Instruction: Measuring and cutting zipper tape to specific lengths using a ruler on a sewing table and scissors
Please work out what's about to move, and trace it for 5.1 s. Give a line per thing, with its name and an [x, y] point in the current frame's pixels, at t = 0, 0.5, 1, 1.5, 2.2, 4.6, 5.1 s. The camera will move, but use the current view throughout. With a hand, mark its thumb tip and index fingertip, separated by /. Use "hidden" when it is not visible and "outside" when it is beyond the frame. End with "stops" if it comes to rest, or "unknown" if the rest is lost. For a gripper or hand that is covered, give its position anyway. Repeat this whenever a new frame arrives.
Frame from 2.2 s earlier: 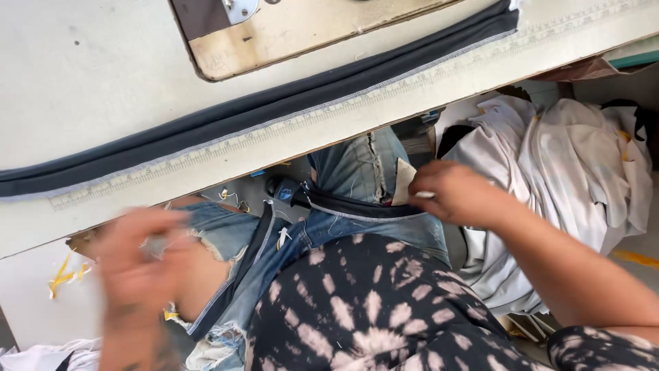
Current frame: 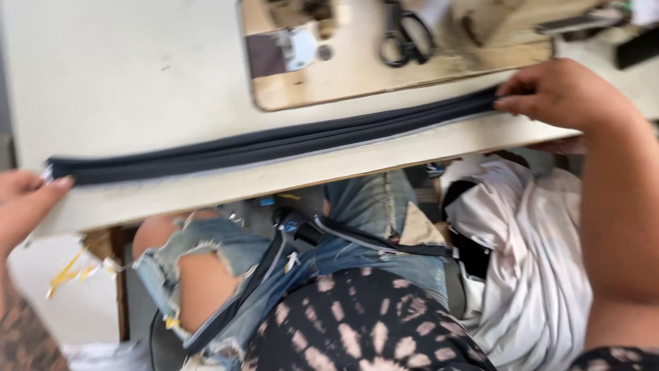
dark zipper tape strip: [376, 243] [376, 243] [376, 243] [376, 243] [376, 243] [313, 131] [254, 156]
right hand: [500, 106]/[504, 104] [509, 102]/[508, 94] [516, 113]/[520, 87] [449, 167]/[467, 87] [479, 165]/[497, 111] [502, 72]/[507, 81] [499, 91]/[505, 102]

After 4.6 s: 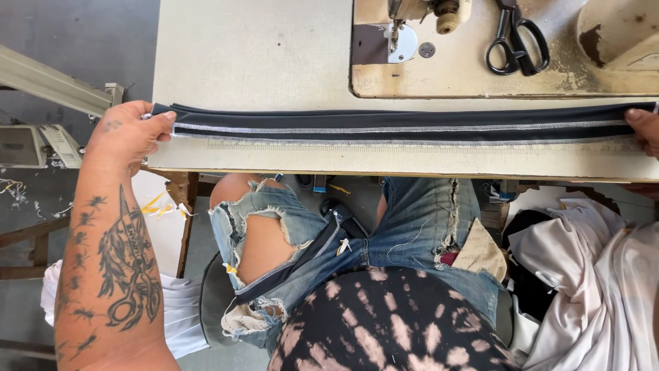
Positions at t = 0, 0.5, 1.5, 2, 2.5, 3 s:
dark zipper tape strip: [407, 132] [347, 144] [389, 135] stops
dark zipper tape strip: [293, 268] [293, 268] [293, 268] [293, 268] [309, 255] [325, 243]
left hand: [172, 113]/[155, 114] [165, 104]/[159, 126] [295, 140]/[273, 98] [351, 150]/[329, 102] [222, 132]/[191, 102] [319, 262]/[304, 258]
right hand: [628, 108]/[632, 119] [636, 127]/[640, 140] [456, 177]/[506, 114] [412, 187]/[451, 103] [552, 167]/[618, 106] [488, 218]/[503, 200]

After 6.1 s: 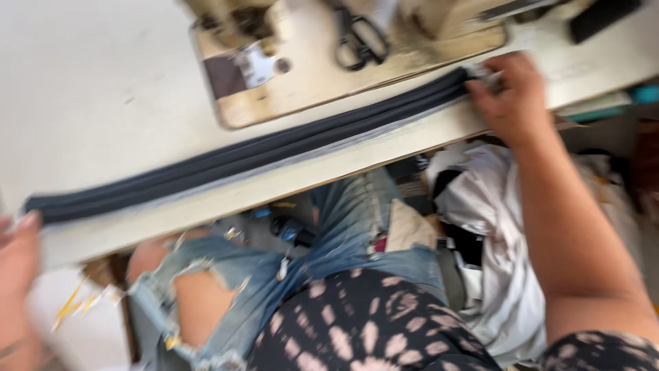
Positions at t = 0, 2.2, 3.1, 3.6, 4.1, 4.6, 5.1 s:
bundle of dark zipper tapes: [252, 153] [248, 158] [298, 147] stops
black scissors: [355, 33] [355, 33] [355, 33] [301, 114] [239, 208] [166, 317] [97, 302]
right hand: [478, 80]/[490, 64] [462, 93]/[452, 77] [375, 61]/[369, 38] unknown

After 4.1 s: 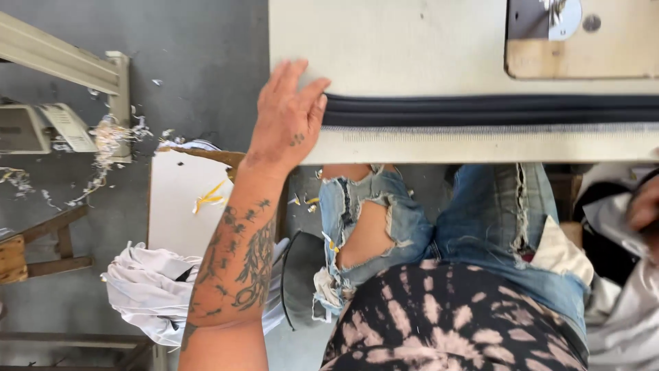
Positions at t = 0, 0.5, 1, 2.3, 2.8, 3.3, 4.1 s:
black scissors: [516, 158] [426, 238] [352, 203] [346, 173] [344, 170] [347, 167] [449, 159]
short dark tape offcuts: hidden hidden hidden hidden hidden [333, 112] [273, 213]
left hand: [320, 98]/[326, 84] [321, 100]/[326, 87] [321, 102]/[325, 88] [323, 107]/[325, 91] [322, 108]/[324, 90] [321, 107]/[322, 91] [269, 208]/[270, 205]
right hand: outside/[635, 183] [417, 261]/[407, 248] [328, 226]/[342, 219] [324, 195]/[334, 199] [325, 186]/[337, 197] [328, 198]/[338, 191] [427, 220]/[429, 188]

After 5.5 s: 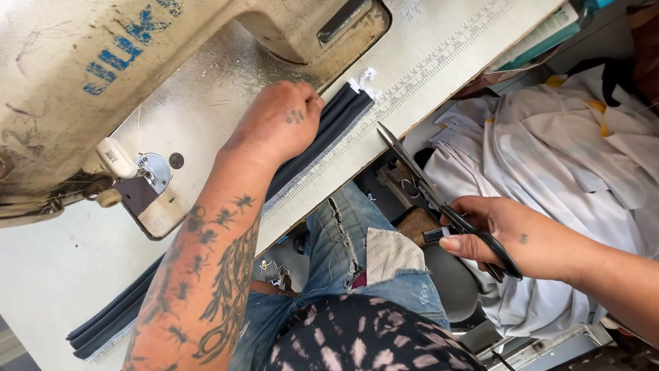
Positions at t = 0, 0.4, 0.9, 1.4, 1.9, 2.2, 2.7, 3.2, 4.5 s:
black scissors: [448, 209] [420, 193] [429, 193] [424, 183] [402, 164] [396, 156] [393, 154] [391, 161] [455, 142]
white-tipped tape offcuts: hidden hidden hidden hidden hidden hidden hidden [360, 103] [433, 198]
left hand: [318, 98]/[315, 114] [314, 109]/[308, 111] [325, 111]/[328, 114] [327, 120]/[325, 112] [325, 122]/[327, 115] [325, 123]/[326, 116] [325, 124]/[326, 118] [324, 124]/[325, 118] [408, 228]/[426, 215]
right hand: [440, 244]/[458, 240] [402, 233]/[408, 216] [427, 247]/[430, 227] [415, 240]/[425, 227] [389, 223]/[407, 204] [380, 216]/[399, 197] [377, 210]/[394, 196] [377, 213]/[408, 207] [461, 198]/[472, 134]

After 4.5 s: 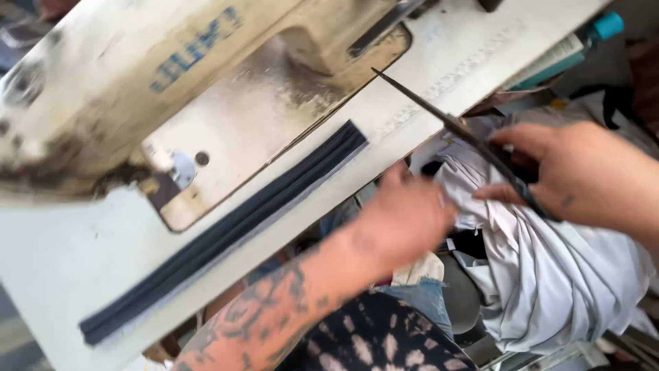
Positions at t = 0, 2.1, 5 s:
black scissors: [476, 142] [331, 117] hidden
left hand: [421, 227]/[438, 216] [232, 346]/[227, 350] outside
right hand: [474, 199]/[486, 140] [256, 220]/[245, 200] [318, 259]/[304, 243]

